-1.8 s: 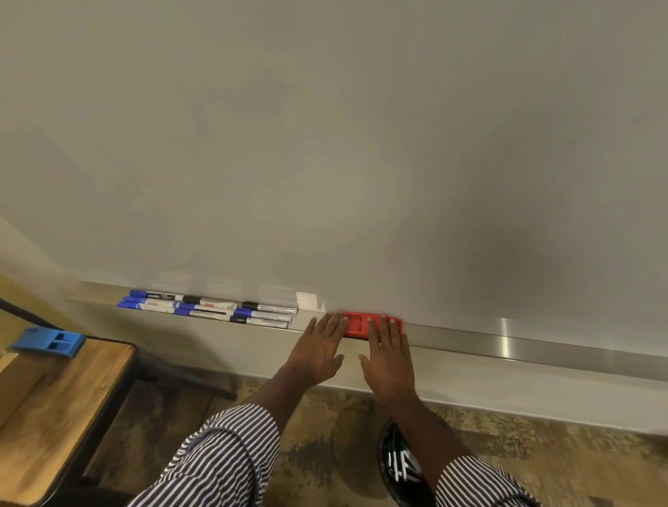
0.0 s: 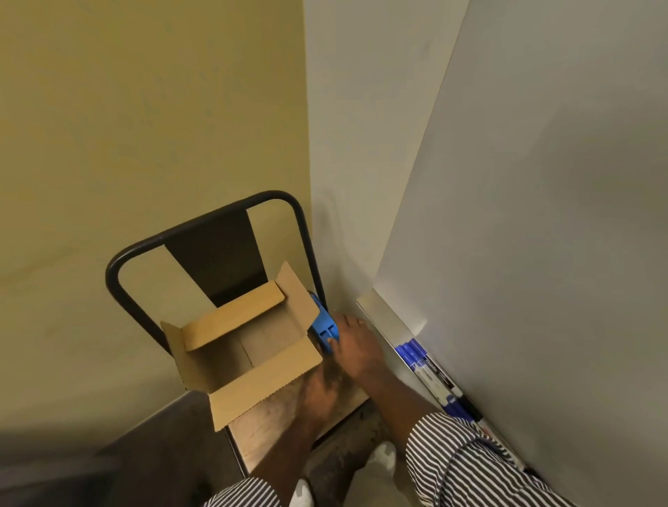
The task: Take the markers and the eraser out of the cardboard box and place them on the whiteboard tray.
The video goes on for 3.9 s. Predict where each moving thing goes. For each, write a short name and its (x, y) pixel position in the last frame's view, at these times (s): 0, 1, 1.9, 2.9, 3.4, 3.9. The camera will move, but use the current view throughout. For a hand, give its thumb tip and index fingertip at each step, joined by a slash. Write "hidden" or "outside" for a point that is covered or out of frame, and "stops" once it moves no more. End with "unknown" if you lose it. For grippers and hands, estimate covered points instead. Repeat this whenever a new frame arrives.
blue whiteboard eraser: (325, 324) (345, 311) (375, 298) (391, 302) (395, 307) (394, 314)
left hand: (340, 372)/(344, 364) (344, 353)/(337, 337) (376, 321)/(366, 301) (370, 287)/(365, 281) (375, 293)/(373, 287) (381, 311)/(368, 289)
right hand: (330, 339)/(337, 313) (340, 331)/(352, 304) (375, 336)/(379, 304) (365, 352)/(381, 319) (372, 358)/(386, 321) (382, 356)/(395, 316)

